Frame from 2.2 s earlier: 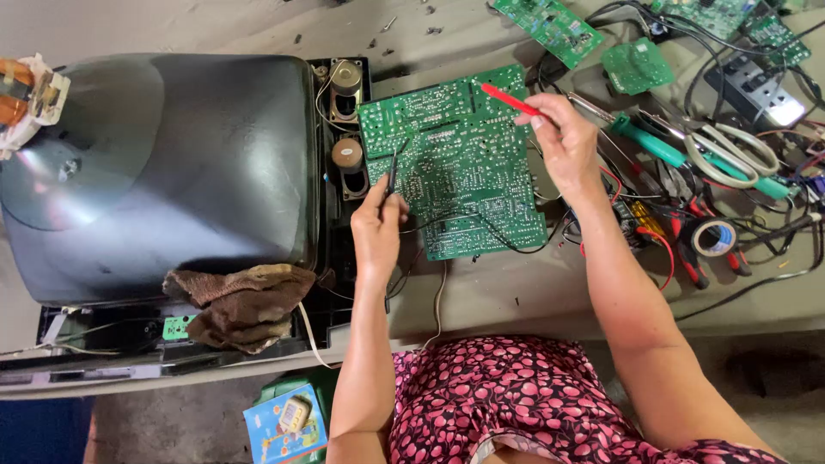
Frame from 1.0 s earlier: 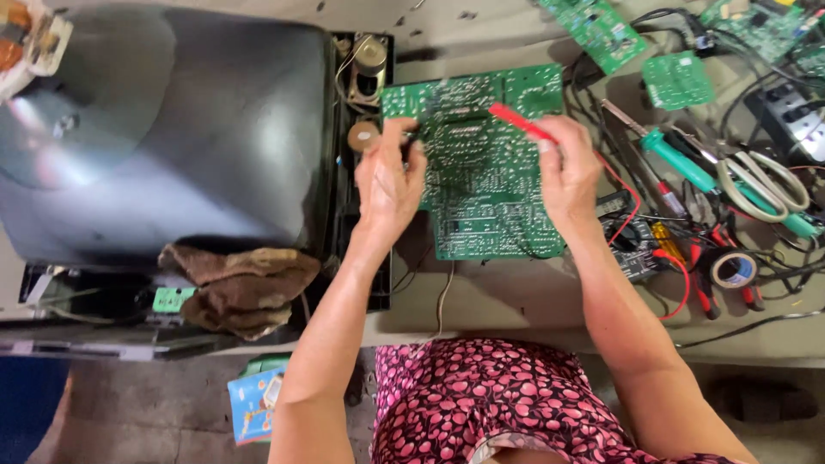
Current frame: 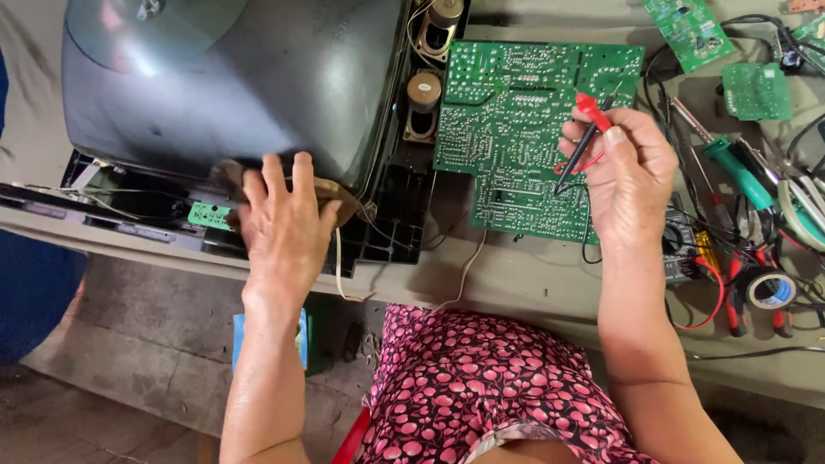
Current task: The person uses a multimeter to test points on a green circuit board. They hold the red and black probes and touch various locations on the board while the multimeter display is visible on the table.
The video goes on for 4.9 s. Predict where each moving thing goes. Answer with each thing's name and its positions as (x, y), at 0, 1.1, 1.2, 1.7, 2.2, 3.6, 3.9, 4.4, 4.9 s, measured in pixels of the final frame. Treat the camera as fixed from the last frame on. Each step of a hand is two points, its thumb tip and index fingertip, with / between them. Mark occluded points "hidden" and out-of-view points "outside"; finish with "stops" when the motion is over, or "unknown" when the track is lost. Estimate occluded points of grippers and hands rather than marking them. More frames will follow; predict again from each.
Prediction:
red multimeter probe: (597, 116) (616, 123) (604, 109) (539, 72) (539, 76) (612, 84) (564, 97) (562, 78) (618, 65)
black multimeter probe: (580, 147) (598, 159) (599, 144) (560, 96) (549, 101) (603, 113) (568, 125) (512, 84) (505, 82)
brown cloth rag: (286, 204) (337, 231) stops
right hand: (609, 129)/(603, 117) (630, 138)/(631, 126) (627, 126)/(627, 112) (571, 84)/(566, 68) (561, 93)/(559, 76) (629, 103)/(629, 87) (583, 116)/(587, 98) (587, 95)/(583, 79) (638, 83)/(632, 61)

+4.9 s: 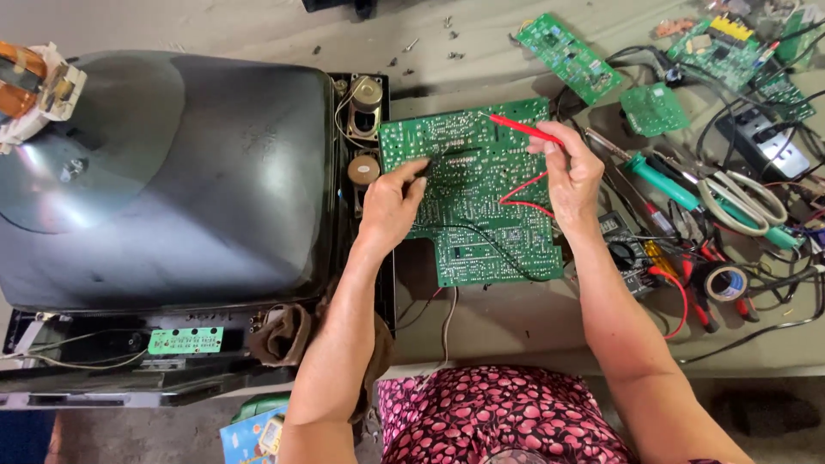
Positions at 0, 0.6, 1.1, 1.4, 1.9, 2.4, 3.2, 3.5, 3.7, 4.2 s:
red multimeter probe: (525, 129) (506, 147) (505, 151) (503, 150) (499, 151) (508, 151) (487, 150) stops
right hand: (546, 141)/(535, 124) (535, 156)/(520, 142) (531, 157)/(518, 144) (529, 158)/(515, 145) (527, 158)/(511, 147) (538, 155)/(526, 145) (517, 167)/(496, 155) (515, 169)/(493, 157) stops

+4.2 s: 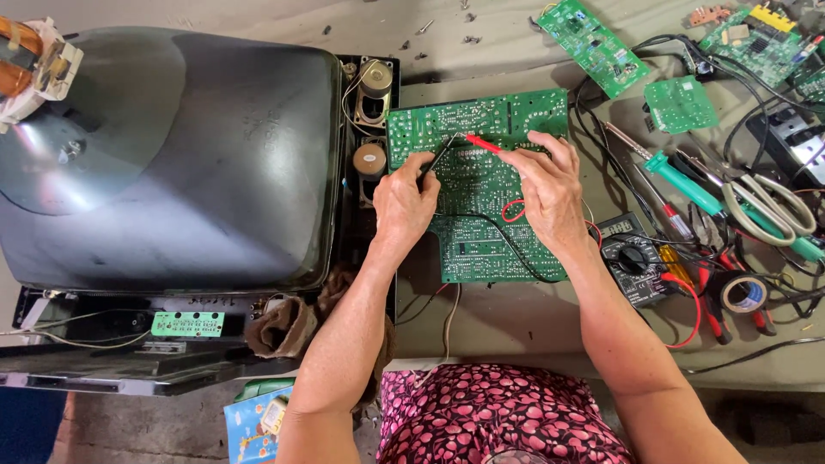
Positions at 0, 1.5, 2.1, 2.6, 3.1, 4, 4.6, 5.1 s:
red multimeter probe: (492, 148) (511, 143) (519, 141) (515, 135) (508, 140) (497, 133) (491, 130) (479, 128)
right hand: (527, 170)/(499, 156) (545, 158)/(520, 146) (554, 155)/(531, 142) (551, 157)/(526, 140) (543, 161)/(518, 145) (530, 165)/(505, 143) (518, 160)/(499, 138) (510, 148)/(487, 134)

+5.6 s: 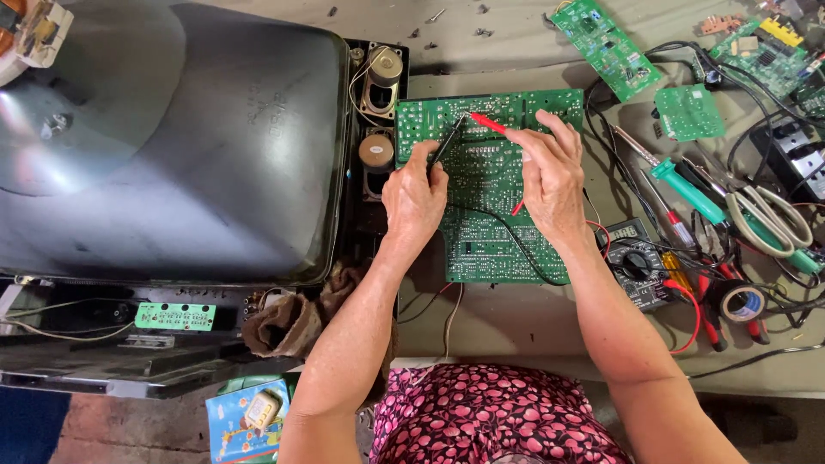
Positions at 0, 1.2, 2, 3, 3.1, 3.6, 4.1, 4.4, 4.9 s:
red multimeter probe: (498, 128) (489, 128) (500, 127) (511, 125) (511, 125) (514, 125) stops
right hand: (527, 150)/(506, 135) (520, 156)/(495, 137) (537, 153)/(508, 134) (548, 152)/(519, 133) (547, 151)/(521, 132) (549, 149)/(523, 131) stops

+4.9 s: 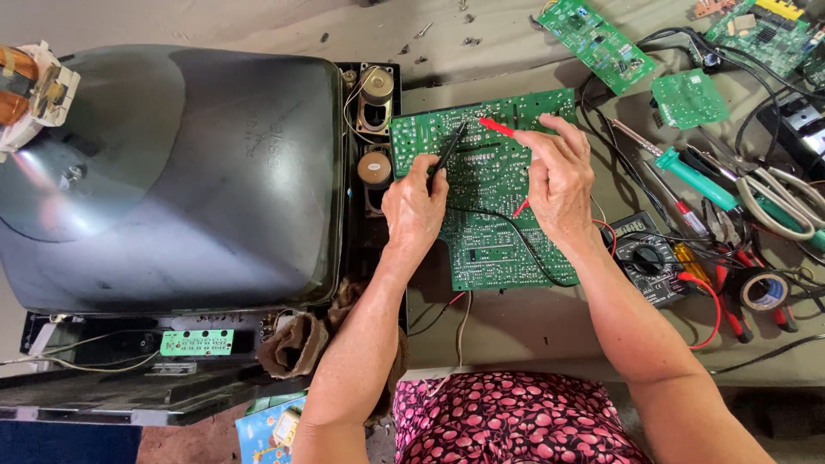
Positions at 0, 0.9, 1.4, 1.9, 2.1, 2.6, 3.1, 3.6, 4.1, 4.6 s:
red multimeter probe: (505, 130) (514, 129) (517, 127) (514, 127) (514, 127) (509, 126) (507, 124) (500, 127) (483, 130) (485, 129)
right hand: (543, 151)/(516, 137) (552, 148)/(524, 133) (555, 145)/(528, 129) (550, 146)/(524, 131) (552, 147)/(524, 130) (547, 150)/(518, 133) (545, 150)/(516, 131) (532, 153)/(509, 134) (495, 174)/(490, 139) (491, 175)/(489, 138)

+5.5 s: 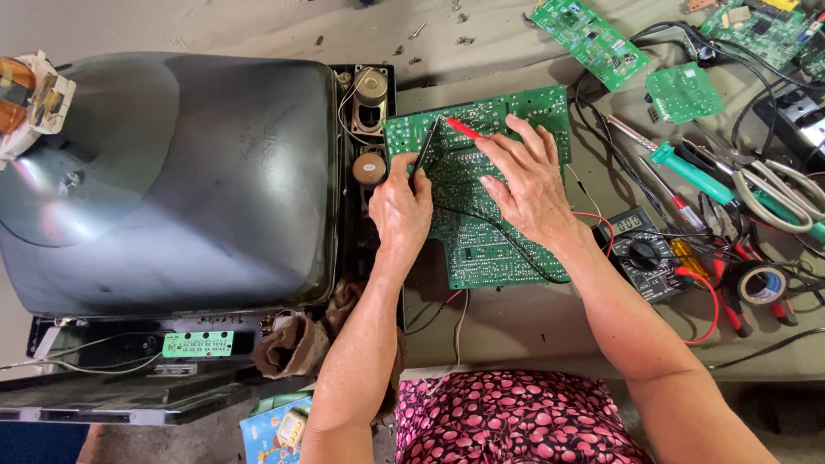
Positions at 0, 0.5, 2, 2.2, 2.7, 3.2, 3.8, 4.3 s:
red multimeter probe: (472, 134) (471, 137) (464, 138) (463, 137) (459, 136) (474, 140) (478, 140) (484, 152)
left hand: (416, 175)/(413, 162) (415, 176)/(413, 163) (411, 187)/(406, 180) (409, 185)/(404, 178) (410, 184)/(405, 178) (415, 186)/(408, 180) stops

